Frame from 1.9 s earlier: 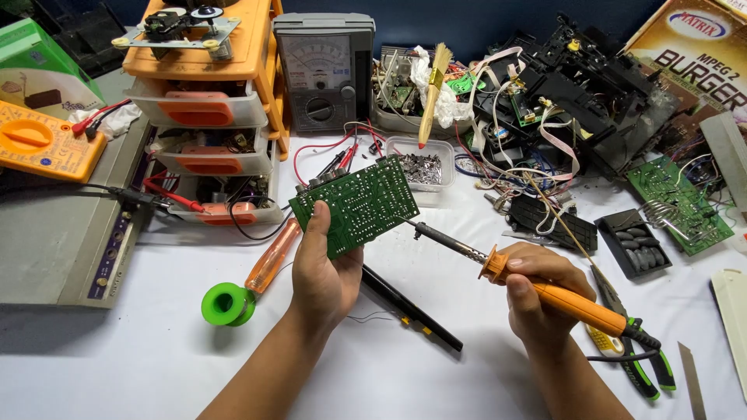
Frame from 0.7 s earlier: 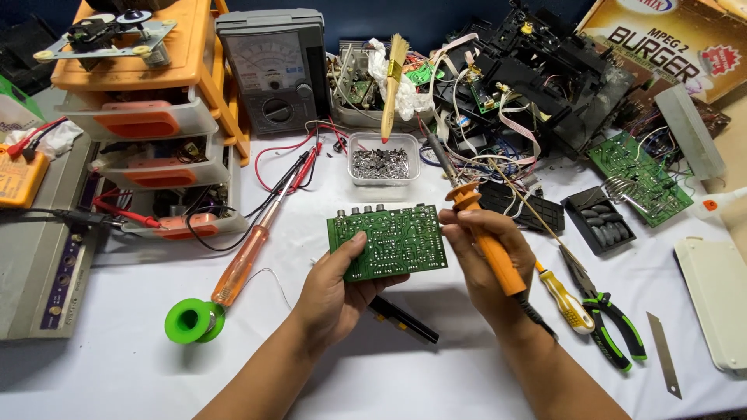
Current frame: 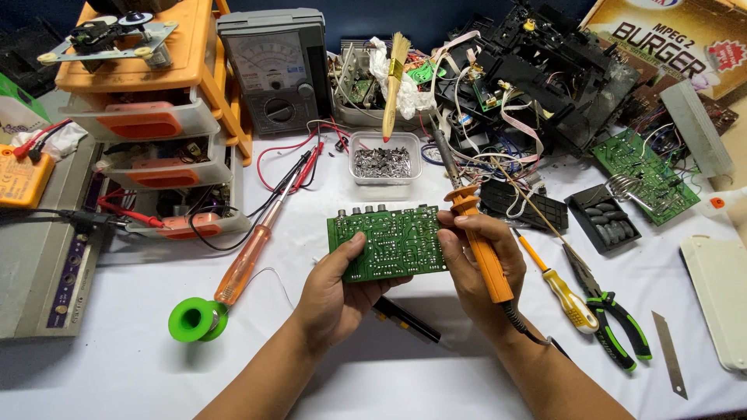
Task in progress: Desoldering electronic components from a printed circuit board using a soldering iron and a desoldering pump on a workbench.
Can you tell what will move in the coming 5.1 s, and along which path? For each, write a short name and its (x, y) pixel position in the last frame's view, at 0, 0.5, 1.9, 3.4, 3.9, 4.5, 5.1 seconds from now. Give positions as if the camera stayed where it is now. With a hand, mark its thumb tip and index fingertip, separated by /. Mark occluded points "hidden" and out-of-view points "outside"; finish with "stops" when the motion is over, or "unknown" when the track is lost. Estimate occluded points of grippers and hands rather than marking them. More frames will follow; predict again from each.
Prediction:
green and brown circuit board with jacks: (386, 243) (388, 245) (381, 239) (401, 219) (386, 233) (363, 236) (326, 222)
orange soldering iron: (469, 215) (472, 217) (440, 218) (479, 218) (469, 220) (487, 220) (556, 223)
left hand: (359, 233)/(385, 234) (362, 234)/(391, 234) (317, 209)/(385, 223) (410, 272)/(415, 264) (409, 278)/(414, 271) (388, 271)/(373, 286) (353, 248)/(349, 242)
right hand: (444, 236)/(460, 224) (446, 239)/(463, 228) (405, 286)/(425, 230) (427, 286)/(475, 235) (422, 296)/(464, 237) (470, 263)/(483, 234) (602, 220)/(570, 218)

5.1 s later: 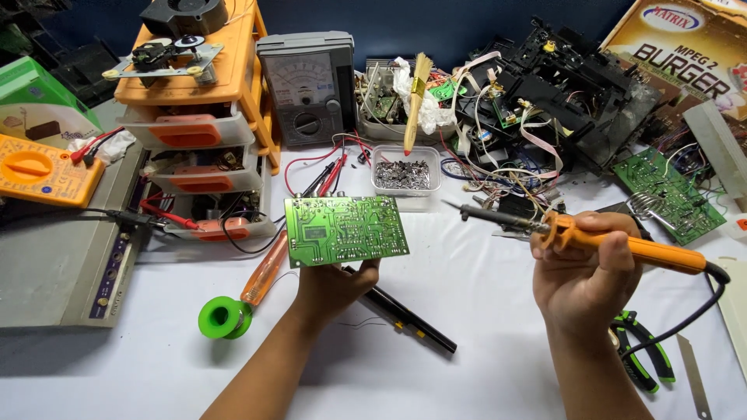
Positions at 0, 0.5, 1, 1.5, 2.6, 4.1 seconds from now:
green and brown circuit board with jacks: (347, 230) (362, 234) (368, 237) (370, 237) (374, 238) (398, 247)
orange soldering iron: (572, 236) (539, 254) (530, 258) (526, 260) (529, 234) (483, 221)
left hand: (372, 255)/(368, 249) (387, 269)/(383, 262) (405, 274)/(385, 240) (400, 278)/(388, 246) (393, 283)/(396, 256) (425, 285)/(423, 272)
right hand: (618, 234)/(587, 232) (570, 245)/(545, 247) (561, 249)/(538, 250) (558, 250)/(538, 253) (565, 246)/(541, 231) (444, 303)/(476, 246)

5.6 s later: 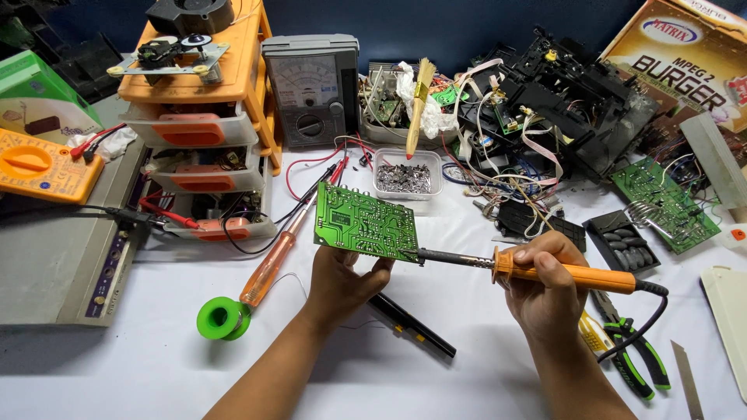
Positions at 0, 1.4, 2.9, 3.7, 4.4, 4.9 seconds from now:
green and brown circuit board with jacks: (366, 223) (367, 221) (352, 216) stops
orange soldering iron: (517, 268) (515, 270) (554, 234) (561, 229) (562, 226) (547, 230)
small black capacitor: hidden hidden (394, 243) (468, 262) (472, 254) (472, 254)
left hand: (389, 266)/(382, 242) (387, 266)/(379, 240) (391, 251)/(390, 244) (461, 267)/(461, 259) (341, 230)/(339, 200) (346, 228)/(338, 188)
right hand: (545, 258)/(531, 263) (544, 260)/(530, 264) (580, 226)/(560, 226) (591, 219)/(567, 217) (592, 217)/(572, 216) (571, 222)/(553, 219)

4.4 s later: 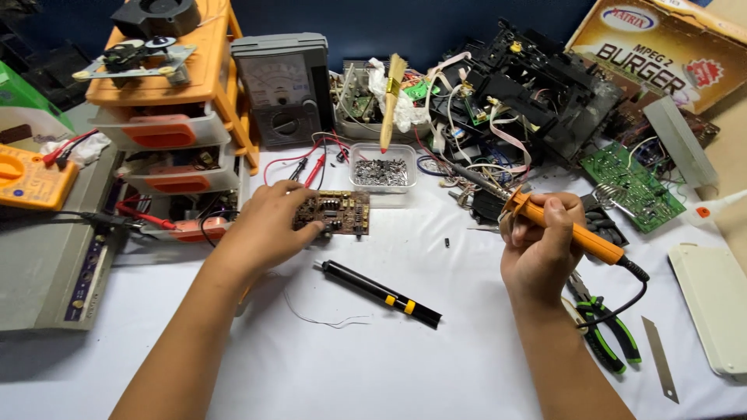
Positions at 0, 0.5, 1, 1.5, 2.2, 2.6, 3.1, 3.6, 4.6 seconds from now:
green and brown circuit board with jacks: (331, 213) (332, 213) (331, 213) (331, 213) (355, 232) (362, 218) (393, 239) (385, 266) (370, 233)
orange soldering iron: (528, 210) (514, 215) (509, 214) (512, 211) (524, 210) (526, 209) (532, 208) (533, 210) (510, 215)
left hand: (318, 225)/(316, 196) (324, 224)/(316, 185) (328, 235)/(315, 191) (324, 245)/(311, 193) (334, 244)/(340, 220) (342, 224)/(343, 206) (374, 244)/(377, 227) (367, 272)/(368, 255) (350, 253)/(355, 244)
right hand: (554, 199)/(537, 200) (535, 205)/(519, 204) (529, 207)/(514, 205) (535, 204)/(519, 200) (550, 204)/(532, 200) (553, 204)/(535, 199) (561, 203)/(542, 196) (560, 203)/(541, 198) (533, 207)/(514, 204)

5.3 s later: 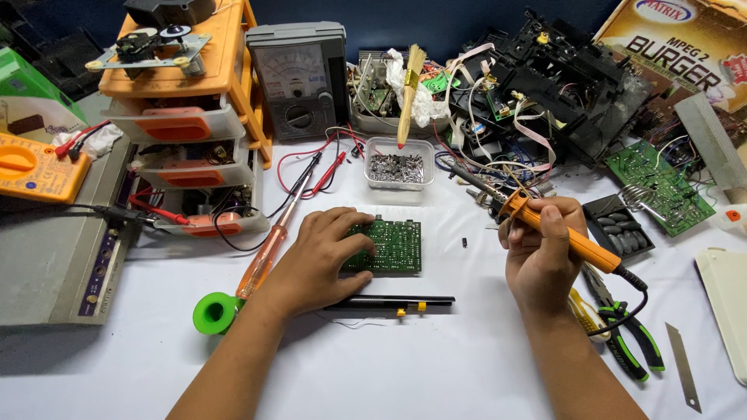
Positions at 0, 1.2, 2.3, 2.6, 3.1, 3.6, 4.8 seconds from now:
green and brown circuit board with jacks: (381, 245) (374, 248) (374, 248) (374, 248) (379, 248) (373, 222) (368, 215)
orange soldering iron: (528, 215) (585, 125) (500, 249) (511, 243) (543, 232) (541, 231) (477, 226)
black and yellow desoldering pump: (385, 302) (369, 271) (286, 235) (344, 210) (372, 233) (366, 204) (304, 206)
left hand: (368, 275)/(370, 253) (364, 280)/(380, 251) (299, 236)/(306, 210) (362, 234)/(347, 216) (363, 279)/(362, 232) (357, 253)/(361, 203) (300, 215)/(317, 187)
right hand: (553, 209)/(536, 203) (604, 125)/(593, 113) (504, 240)/(497, 239) (516, 234)/(508, 233) (551, 223)/(544, 220) (549, 223)/(544, 220) (481, 220)/(476, 219)

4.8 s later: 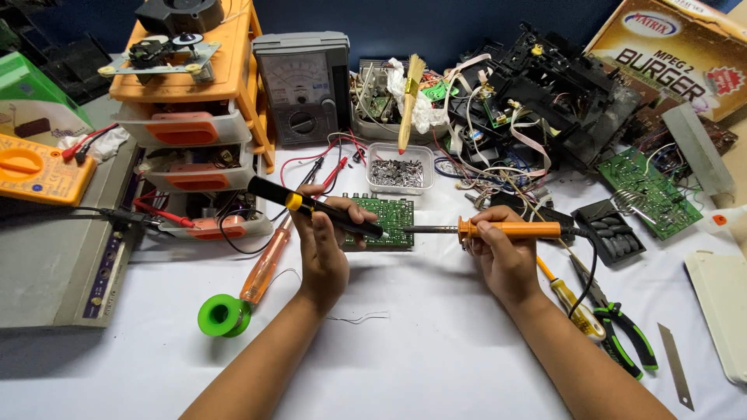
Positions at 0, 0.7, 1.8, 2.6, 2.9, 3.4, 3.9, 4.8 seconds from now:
black and yellow desoldering pump: (317, 209) (322, 222) (326, 220) (327, 221) (331, 221) (330, 223) (330, 226) (350, 243)
left hand: (310, 218)/(325, 192) (328, 232)/(333, 209) (333, 230)/(338, 213) (334, 229)/(340, 214) (340, 229)/(344, 213) (340, 228)/(352, 210) (343, 232)/(352, 216) (372, 248)/(372, 234)

